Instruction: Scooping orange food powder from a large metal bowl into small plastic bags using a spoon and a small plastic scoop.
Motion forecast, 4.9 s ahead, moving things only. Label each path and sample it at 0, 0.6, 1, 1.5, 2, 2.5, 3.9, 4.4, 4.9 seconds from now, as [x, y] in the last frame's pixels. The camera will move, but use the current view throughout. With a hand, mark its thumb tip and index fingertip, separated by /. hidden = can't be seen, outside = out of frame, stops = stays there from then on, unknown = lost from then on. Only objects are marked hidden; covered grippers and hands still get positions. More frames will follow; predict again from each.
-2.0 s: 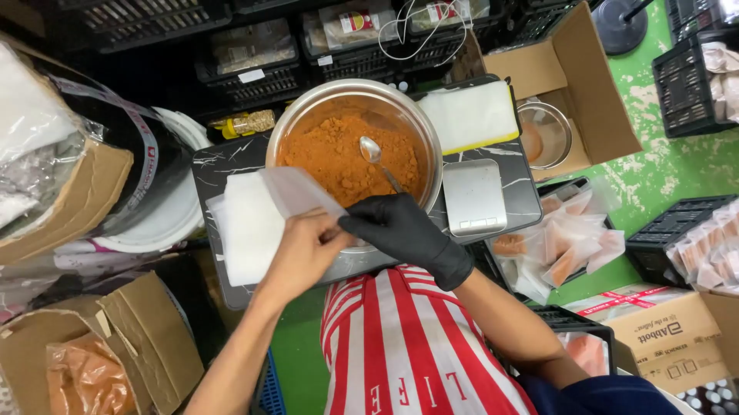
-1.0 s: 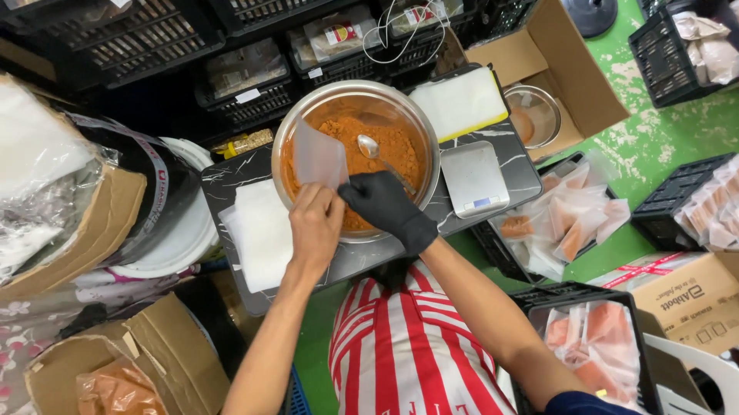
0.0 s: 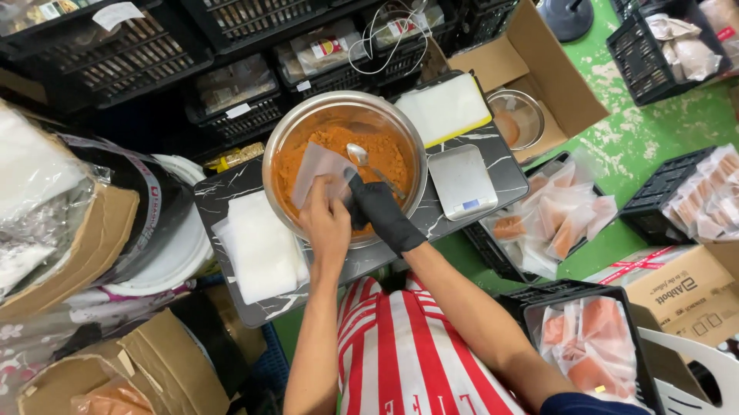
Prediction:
small translucent plastic bag: [322, 176] [312, 183] [332, 199] [324, 210] [342, 227] [342, 326] [322, 292] stops
metal spoon: [373, 171] [373, 171] [373, 171] [373, 171] [373, 171] [373, 171] [342, 149] [304, 153] [301, 185]
left hand: [332, 204]/[335, 184] [341, 196]/[325, 172] [291, 204]/[284, 207] [276, 213]/[258, 210] [227, 225]/[211, 205] [393, 313]/[385, 263] [271, 264]/[286, 258] [263, 277]/[273, 276] [269, 274]/[279, 273]
right hand: [347, 173]/[347, 208] [353, 169]/[352, 170] [368, 180]/[373, 188] [362, 188]/[366, 202] [365, 202]/[378, 224] [363, 317]/[389, 294] [351, 141]/[348, 136] [323, 165]/[312, 152] [319, 203]/[309, 194]

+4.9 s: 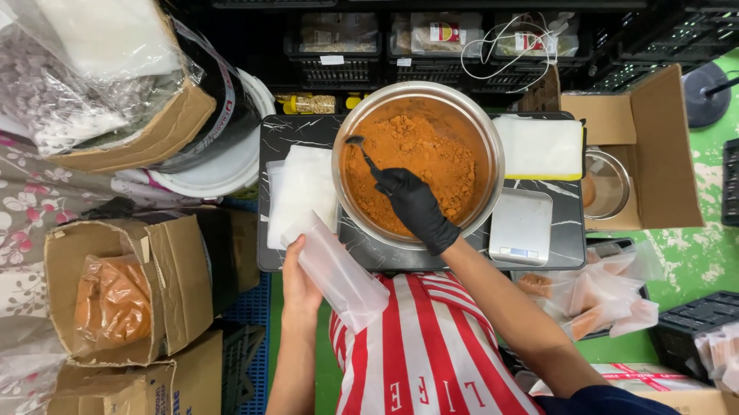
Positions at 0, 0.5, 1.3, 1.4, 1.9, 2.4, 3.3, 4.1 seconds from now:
metal spoon: [368, 160] [393, 187] [371, 130] [366, 133] [364, 189] [408, 128] [378, 135] [384, 207]
left hand: [305, 232]/[310, 232] [303, 238]/[316, 234] [295, 244]/[308, 238] [295, 243]/[309, 238] stops
right hand: [376, 185]/[372, 173] [408, 204]/[406, 195] [372, 139]/[367, 131] [363, 152]/[359, 144] [380, 222]/[367, 212] [426, 127]/[416, 118] [400, 146]/[387, 138] [398, 222]/[397, 224]

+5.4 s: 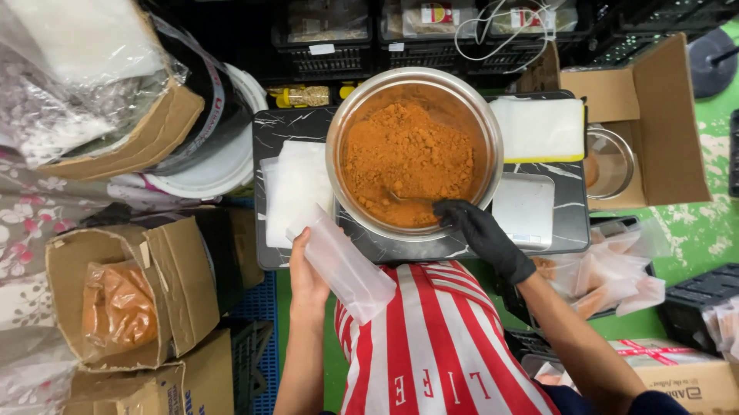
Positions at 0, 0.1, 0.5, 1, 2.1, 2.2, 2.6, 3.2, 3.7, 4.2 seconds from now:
small translucent plastic bag: [348, 266] [350, 266] [353, 263] [347, 262] [332, 251] [326, 238] [328, 156] [406, 130] [366, 138] [353, 140]
metal spoon: [416, 199] [418, 198] [417, 213] [424, 181] [399, 140] [405, 138] [435, 124] [447, 122] [444, 168] [434, 165]
left hand: [309, 225]/[323, 224] [314, 224]/[325, 223] [318, 219]/[328, 220] [310, 219]/[322, 221] [305, 227]/[306, 206] [312, 222]/[302, 193] [353, 192]/[318, 122] [433, 155]/[411, 96] [389, 153]/[357, 97] [379, 161]/[342, 102]
right hand: [454, 212]/[437, 211] [457, 196]/[440, 194] [453, 204]/[440, 205] [447, 178]/[437, 174] [432, 131]/[415, 134] [440, 129]/[423, 131] [489, 103]/[471, 107] [467, 127]/[452, 123] [455, 157]/[445, 162] [475, 157]/[461, 158]

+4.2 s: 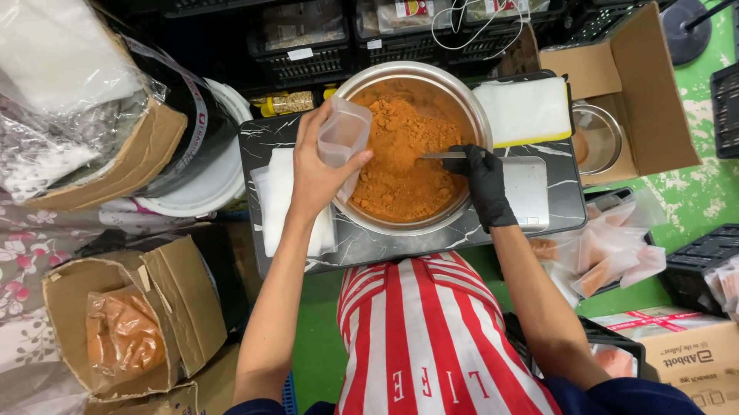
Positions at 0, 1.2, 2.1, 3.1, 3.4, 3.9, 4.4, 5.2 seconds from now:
small translucent plastic bag: [344, 138] [389, 126] [325, 161] [416, 121] [381, 123] [315, 141] [321, 153] [400, 132]
metal spoon: [427, 156] [460, 101] [413, 142] [435, 127] [525, 72] [426, 144] [431, 140] [495, 113]
left hand: [372, 157]/[329, 101] [413, 151]/[379, 97] [351, 187]/[310, 127] [434, 149]/[409, 90] [395, 145]/[368, 97] [332, 166]/[300, 116] [340, 184]/[304, 120] [421, 156]/[390, 105]
right hand: [468, 144]/[453, 146] [504, 92]/[492, 96] [448, 123]/[437, 132] [447, 123]/[440, 122] [605, 64]/[568, 66] [444, 131]/[433, 136] [464, 126]/[453, 132] [562, 71]/[530, 95]

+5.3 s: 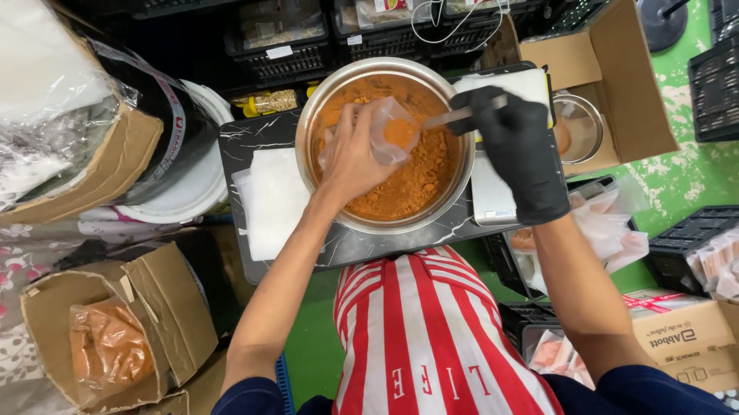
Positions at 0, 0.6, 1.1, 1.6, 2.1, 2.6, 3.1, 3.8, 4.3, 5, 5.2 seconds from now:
small translucent plastic bag: [391, 131] [335, 126] [276, 143] [328, 143] [383, 115] [317, 139] [286, 144] [387, 127] [348, 128] [284, 139] [287, 137]
metal spoon: [436, 121] [453, 88] [399, 139] [430, 126] [409, 128] [437, 127] [414, 133] [416, 144] [462, 111] [409, 154] [397, 151]
left hand: [406, 162]/[383, 102] [359, 142]/[318, 99] [303, 152]/[254, 118] [345, 165]/[322, 117] [404, 140]/[372, 85] [337, 141]/[287, 105] [312, 157]/[265, 115] [404, 156]/[382, 99] [372, 137]/[338, 94] [302, 144]/[259, 105] [304, 141]/[261, 102]
right hand: [472, 93]/[458, 100] [500, 81]/[479, 83] [429, 128]/[415, 129] [482, 108]/[465, 113] [434, 137]/[420, 125] [459, 118]/[449, 120] [453, 121]/[438, 125] [427, 143]/[420, 139] [517, 108]/[486, 105] [439, 145]/[422, 147] [429, 145]/[410, 146]

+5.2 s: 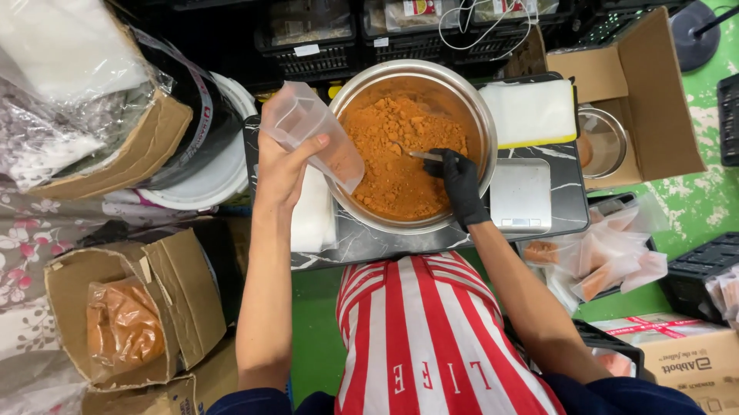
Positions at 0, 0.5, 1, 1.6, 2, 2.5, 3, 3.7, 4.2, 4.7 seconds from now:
small translucent plastic bag: [314, 133] [328, 129] [385, 118] [408, 119] [431, 149] [436, 168] [559, 201] [575, 190] [575, 190] [557, 187]
metal spoon: [417, 154] [428, 140] [506, 98] [546, 80] [482, 159] [487, 157] [582, 136] [631, 151] [649, 164] [673, 168]
left hand: [331, 138]/[292, 97] [351, 140]/[312, 96] [397, 144]/[378, 86] [423, 140]/[399, 88] [454, 181]/[432, 104] [456, 194]/[438, 125] [568, 224]/[562, 167] [546, 251]/[531, 198] [564, 235]/[544, 181] [562, 219]/[541, 169]
right hand: [450, 150]/[431, 150] [471, 132]/[451, 133] [590, 65]/[566, 85] [630, 68]/[593, 70] [502, 163]/[493, 158] [509, 183]/[506, 170] [639, 171]/[622, 154] [713, 185]/[692, 179] [735, 196]/[704, 195] outside/[735, 197]

